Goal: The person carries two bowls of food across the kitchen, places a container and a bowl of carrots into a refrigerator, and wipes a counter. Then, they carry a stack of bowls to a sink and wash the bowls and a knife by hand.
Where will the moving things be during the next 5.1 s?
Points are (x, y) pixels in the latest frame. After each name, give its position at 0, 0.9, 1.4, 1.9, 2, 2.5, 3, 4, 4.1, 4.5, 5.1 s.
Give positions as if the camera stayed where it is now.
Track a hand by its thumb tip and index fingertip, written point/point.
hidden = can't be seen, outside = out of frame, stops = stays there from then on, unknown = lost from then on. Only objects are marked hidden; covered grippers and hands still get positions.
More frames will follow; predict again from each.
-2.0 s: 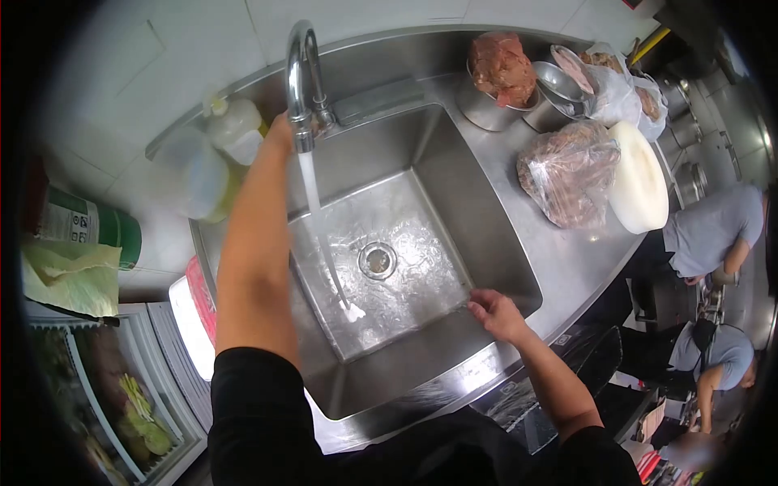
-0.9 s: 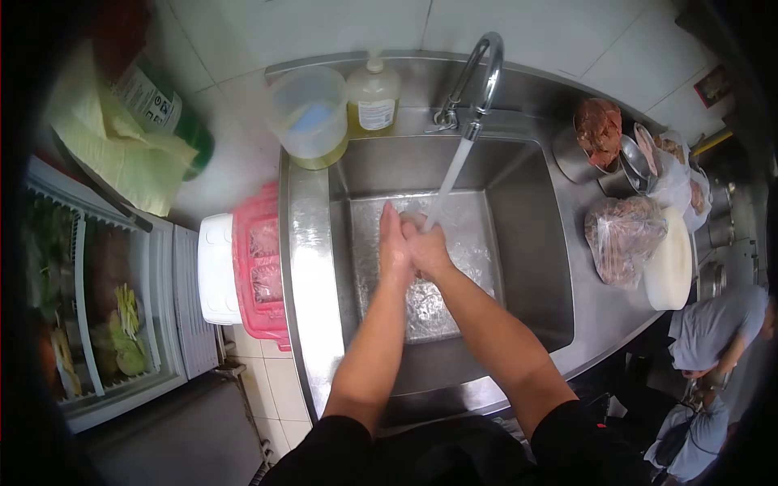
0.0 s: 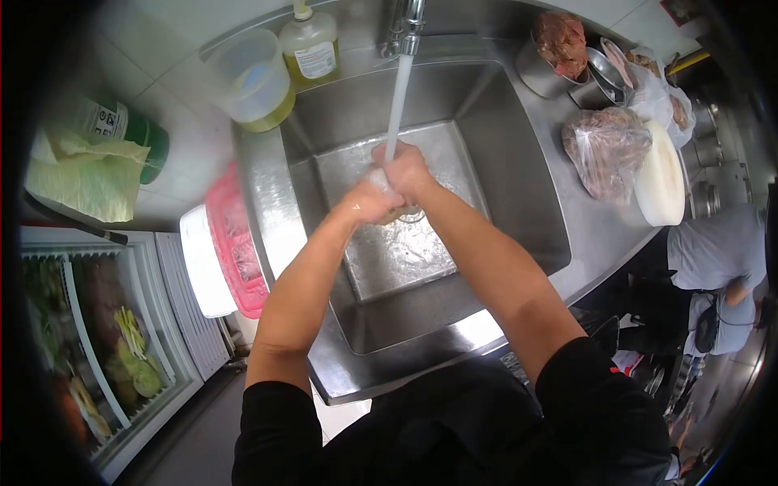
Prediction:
tan cloth rag: (395, 204) (498, 246) (569, 246) (653, 297) (660, 295) (675, 276) (629, 237) (610, 295) stops
chrome faucet handle: (389, 50) (366, 55) hidden hidden hidden (642, 135) hidden hidden hidden hidden hidden
left hand: (403, 199)/(399, 170) (369, 46)/(371, 44) (520, 189)/(515, 168) (607, 223)/(606, 214) (622, 231)/(624, 219) (581, 258)/(574, 230) (575, 179)/(565, 146) unknown
right hand: (374, 152)/(378, 153) (476, 235)/(482, 224) (525, 192)/(530, 172) (586, 261)/(581, 236) (589, 268)/(583, 251) (667, 245)/(659, 252) (586, 288)/(597, 262) unknown

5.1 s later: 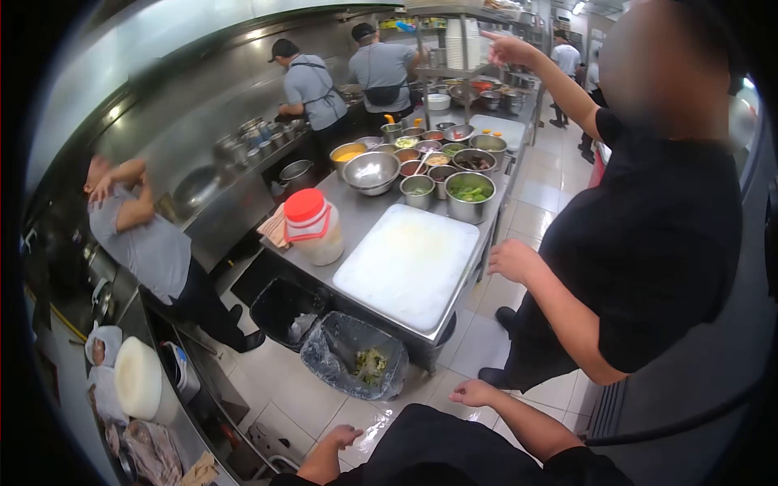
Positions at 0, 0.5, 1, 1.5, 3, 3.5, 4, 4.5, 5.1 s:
yellow-handled chef's knife: hidden hidden hidden hidden (493, 139) (490, 121) (494, 97) (493, 65) (562, 381)
left hand: (363, 431)/(354, 433) (364, 417)/(358, 420) (392, 315)/(391, 324) (405, 316)/(402, 329) (420, 323)/(424, 336) (480, 321)/(471, 340) (483, 300)/(486, 307) (525, 220)/(512, 225) (556, 396)/(540, 382)
right hand: (450, 397)/(456, 394) (445, 384)/(452, 381) (502, 355)/(504, 353) (542, 316)/(540, 320) (483, 131)/(487, 134) (484, 107)/(483, 108) (488, 77)/(485, 77) (496, 31)/(487, 34) (570, 369)/(562, 372)

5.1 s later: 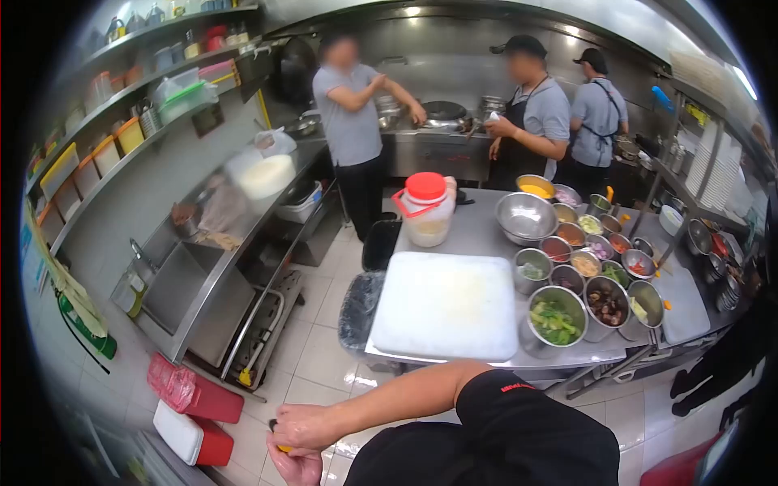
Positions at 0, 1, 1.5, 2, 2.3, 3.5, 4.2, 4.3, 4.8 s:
yellow-handled chef's knife: (281, 440) (169, 335) (152, 316) (147, 309) (154, 289) (140, 316) (138, 305) (143, 287) (150, 296)
blue sponge with dark scouring side: hidden hidden hidden hidden (124, 286) hidden (130, 282) (139, 292) (152, 292)
chrome faucet handle: hidden hidden (132, 259) (144, 260) hidden hidden (151, 266) stops
left hand: (269, 432)/(283, 420) (185, 366)/(177, 368) (158, 342)/(153, 344) (146, 320)/(144, 324) (154, 294)/(152, 300) (138, 319)/(141, 321) (135, 309)/(136, 311) (141, 301)/(140, 303) (149, 303)/(146, 302)
right hand: (293, 451)/(288, 440) (156, 322)/(166, 322) (147, 305)/(157, 308) (144, 272)/(150, 258) (138, 273)/(142, 278) (132, 297)/(132, 295) (130, 283)/(130, 276) (139, 296)/(138, 286) (154, 294)/(151, 285)

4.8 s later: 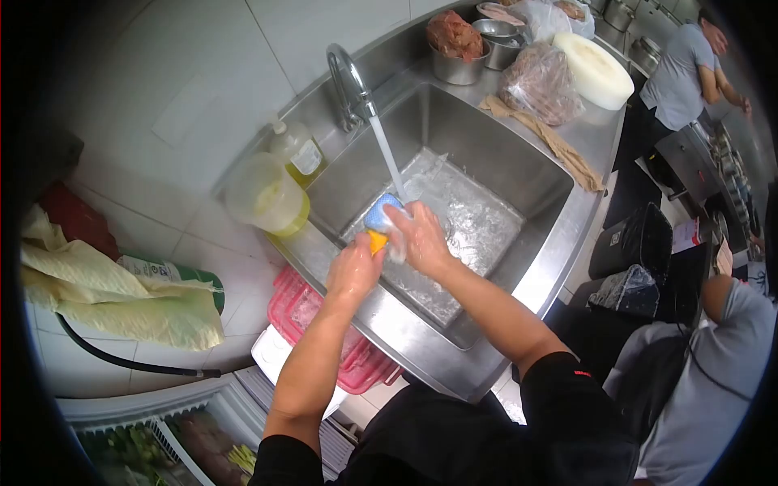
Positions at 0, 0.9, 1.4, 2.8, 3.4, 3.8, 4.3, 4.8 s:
yellow-handled chef's knife: (384, 231) (399, 231) (384, 233) (394, 190) (397, 192) (389, 194) (447, 172) (456, 182)
blue sponge with dark scouring side: (384, 214) (400, 185) (382, 206) (264, 197) stops
left hand: (382, 252)/(365, 244) (401, 258)/(398, 255) (389, 253)/(385, 251) (399, 183)/(393, 179) (400, 195)/(399, 184) (380, 225)/(369, 195) (400, 189)/(407, 171) (388, 170)/(383, 157)
right hand: (397, 227)/(392, 202) (412, 203)/(408, 181) (396, 221)/(394, 201) (371, 146)/(370, 157) (396, 174)/(381, 189) (384, 185)/(377, 190) (447, 166)/(437, 170) (454, 178)/(447, 181)

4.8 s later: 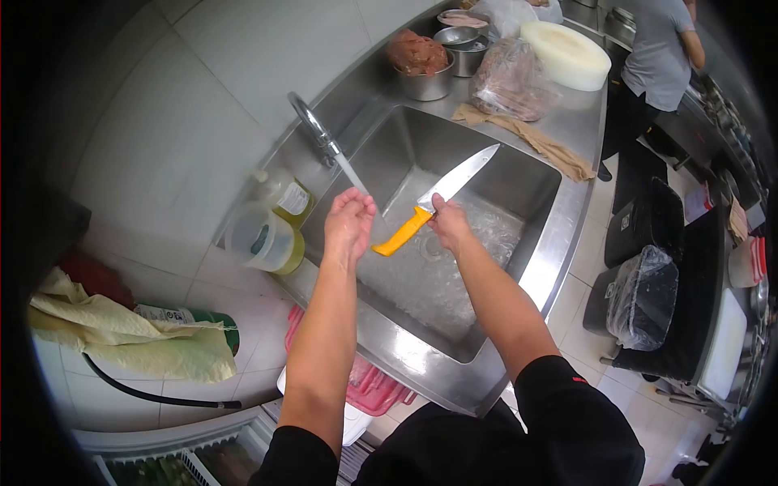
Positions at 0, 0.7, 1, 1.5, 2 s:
yellow-handled chef's knife: (438, 198) (325, 275) (283, 302) (269, 360) (295, 358)
left hand: (362, 200)/(356, 188) (313, 304)/(305, 294) (275, 346)/(265, 338) (281, 413)/(272, 412) (310, 410)/(298, 409)
right hand: (435, 195)/(429, 199) (373, 208)/(370, 219) (347, 298)/(345, 295) (337, 170)/(341, 168) (396, 225)/(394, 221)

